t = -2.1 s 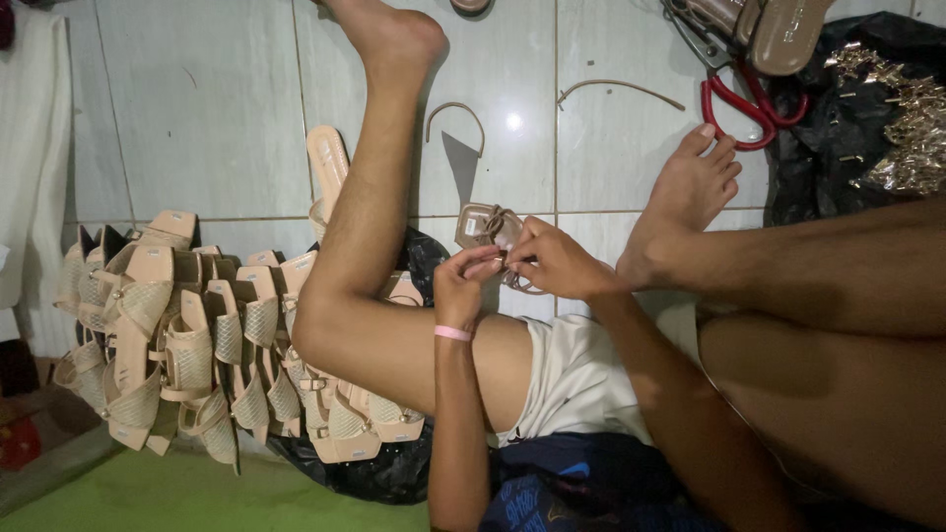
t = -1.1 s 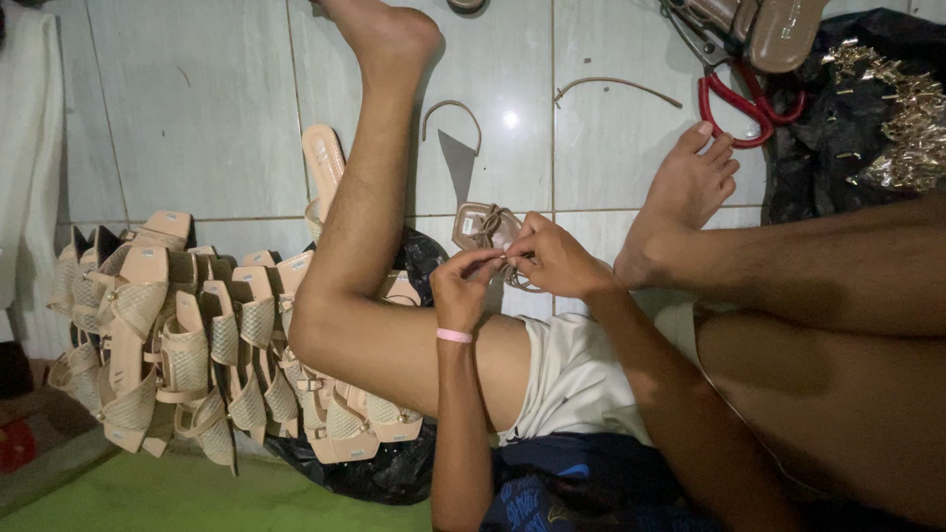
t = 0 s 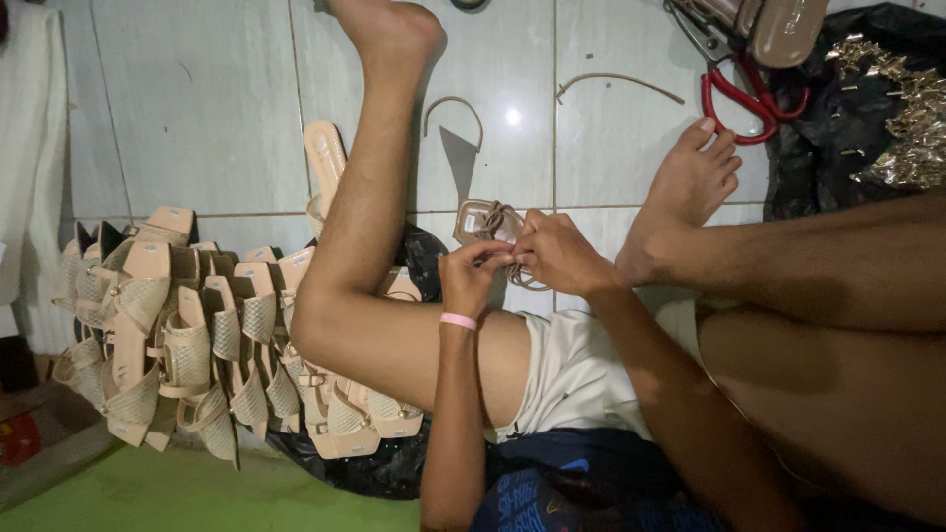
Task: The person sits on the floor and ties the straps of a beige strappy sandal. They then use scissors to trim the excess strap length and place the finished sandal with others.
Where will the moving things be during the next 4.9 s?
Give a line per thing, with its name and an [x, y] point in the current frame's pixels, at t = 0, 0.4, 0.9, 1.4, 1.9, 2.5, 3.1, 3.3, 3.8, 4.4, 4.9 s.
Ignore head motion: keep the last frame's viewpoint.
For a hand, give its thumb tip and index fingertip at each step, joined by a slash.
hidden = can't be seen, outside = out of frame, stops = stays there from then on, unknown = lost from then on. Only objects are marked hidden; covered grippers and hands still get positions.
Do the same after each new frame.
right hand: [522, 258]/[518, 255] [521, 264]/[517, 259] [515, 262]/[513, 249] [523, 254]/[518, 248] [526, 252]/[517, 247] [517, 253]/[513, 244] [517, 247]/[512, 240] [521, 257]/[513, 232] [528, 253]/[516, 244] [522, 261]/[516, 216] [523, 240]/[520, 220]

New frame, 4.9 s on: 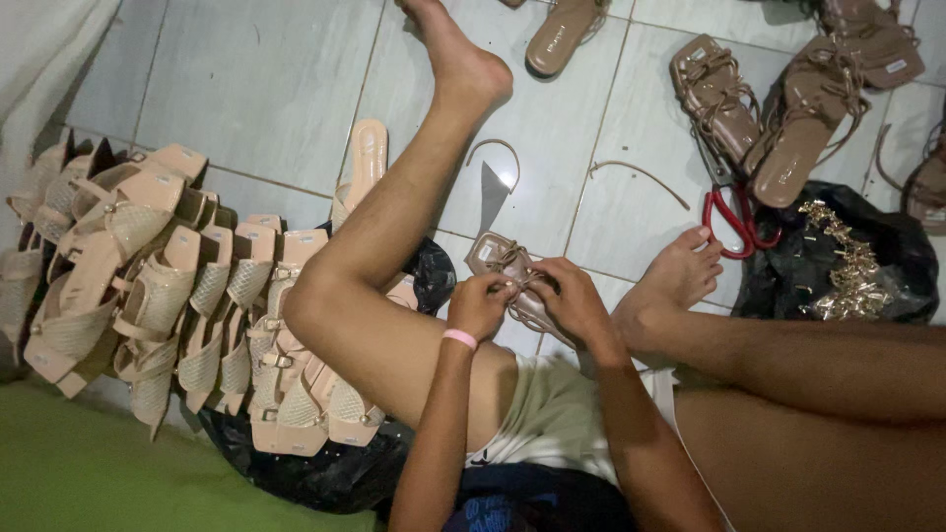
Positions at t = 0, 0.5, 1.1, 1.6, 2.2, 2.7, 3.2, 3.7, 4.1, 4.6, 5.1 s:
beige-brown strappy sandal: [526, 291] [525, 292] [520, 293] [518, 294] [518, 292] [530, 290] [556, 288] [564, 284] [571, 269] [612, 270] [610, 271]
long thin strap offcut: [643, 173] [643, 173] [643, 173] [643, 173] [643, 173] [643, 173] [643, 173] [643, 173] [643, 173] [629, 172] [677, 139]
left hand: [517, 285]/[513, 277] [527, 301]/[517, 283] [522, 284]/[517, 275] [510, 280]/[506, 272] [514, 281]/[509, 271] [496, 272]/[483, 254] [528, 250]/[543, 227] [543, 230]/[541, 220] [568, 285]/[541, 236] [593, 274]/[576, 237] [601, 179]/[595, 166]
right hand: [532, 281]/[532, 263] [525, 269]/[528, 252] [526, 282]/[523, 262] [515, 288]/[512, 273] [518, 281]/[520, 266] [752, 362]/[775, 337] unknown

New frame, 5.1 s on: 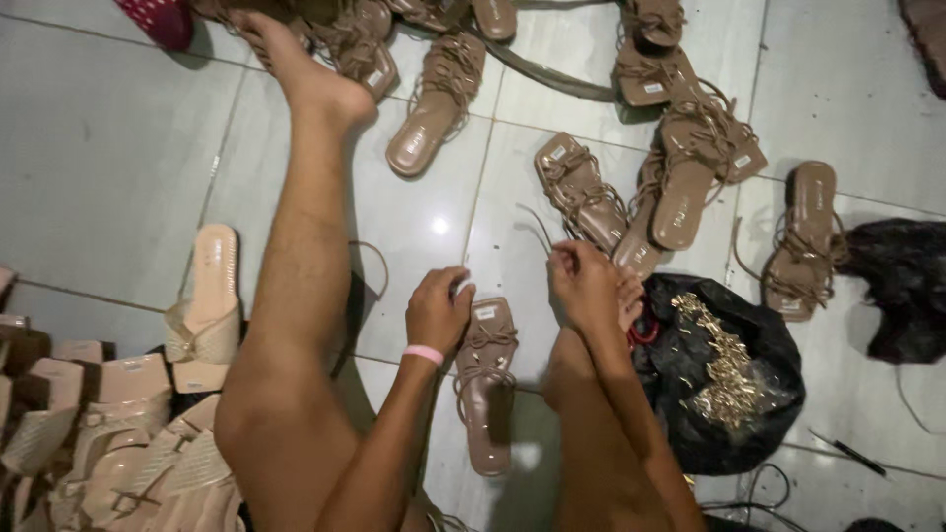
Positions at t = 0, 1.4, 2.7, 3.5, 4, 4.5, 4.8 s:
left hand: [472, 283]/[466, 269] [482, 323]/[484, 318] [475, 325]/[464, 307] [467, 331]/[463, 325] [473, 341]/[466, 337] [472, 339]/[463, 334] [461, 322]/[449, 316]
right hand: [549, 256]/[553, 246] [696, 326]/[700, 318] [486, 279]/[482, 273] [483, 308]/[467, 299] [493, 334]/[474, 335] [469, 303]/[457, 295] [463, 321]/[456, 304]

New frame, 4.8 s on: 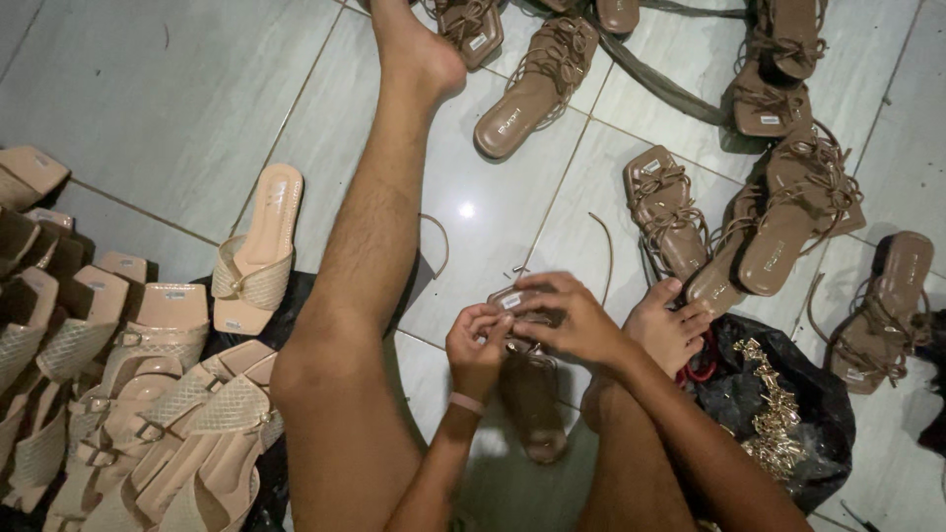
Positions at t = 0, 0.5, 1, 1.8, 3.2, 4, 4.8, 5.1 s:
left hand: [509, 320]/[497, 310] [509, 322]/[510, 311] [511, 322]/[509, 312] [508, 315]/[510, 307] [512, 312]/[509, 311] [508, 310]/[508, 307] [513, 269]/[522, 263] [517, 269]/[515, 263]

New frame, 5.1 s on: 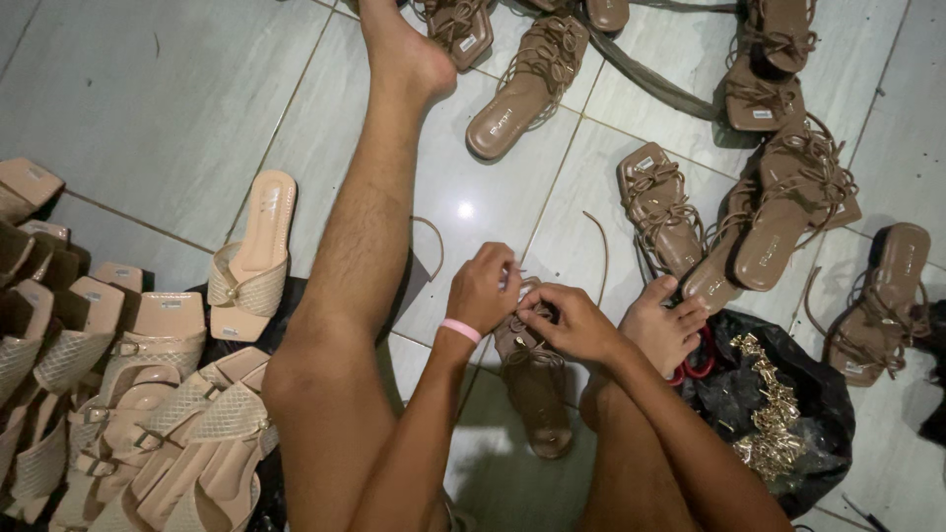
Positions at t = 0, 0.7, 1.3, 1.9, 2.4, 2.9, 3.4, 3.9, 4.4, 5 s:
left hand: [512, 269]/[510, 263] [495, 316]/[502, 308] [505, 314]/[510, 312] [505, 314]/[509, 310] [505, 316]/[510, 313] [507, 318]/[514, 316] [510, 319]/[510, 311] [505, 318]/[503, 316] [514, 320]/[511, 316] [514, 321]/[515, 318]

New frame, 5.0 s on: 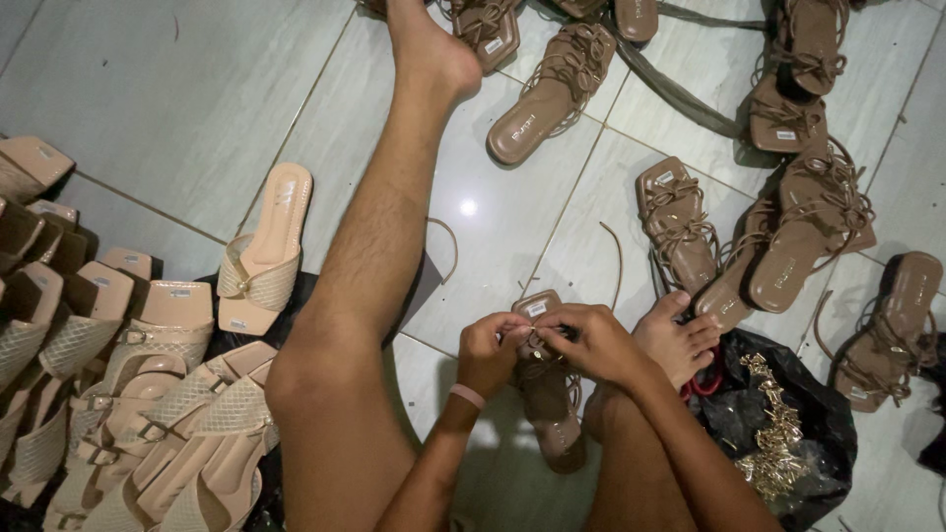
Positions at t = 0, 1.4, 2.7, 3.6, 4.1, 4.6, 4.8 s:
beige-brown strappy sandal: [548, 383] [551, 385] [553, 383] [537, 403] [492, 411] [486, 415] [485, 413]
left hand: [525, 328]/[525, 325] [530, 331]/[530, 326] [537, 329]/[535, 324] [539, 365]/[526, 333] [519, 389]/[510, 354] [513, 366]/[503, 357] [512, 367]/[503, 358]
right hand: [545, 336]/[537, 323] [547, 336]/[544, 316] [552, 338]/[550, 324] [603, 289]/[593, 288] [589, 377]/[580, 373] [571, 332]/[582, 319] [570, 296]/[584, 284]

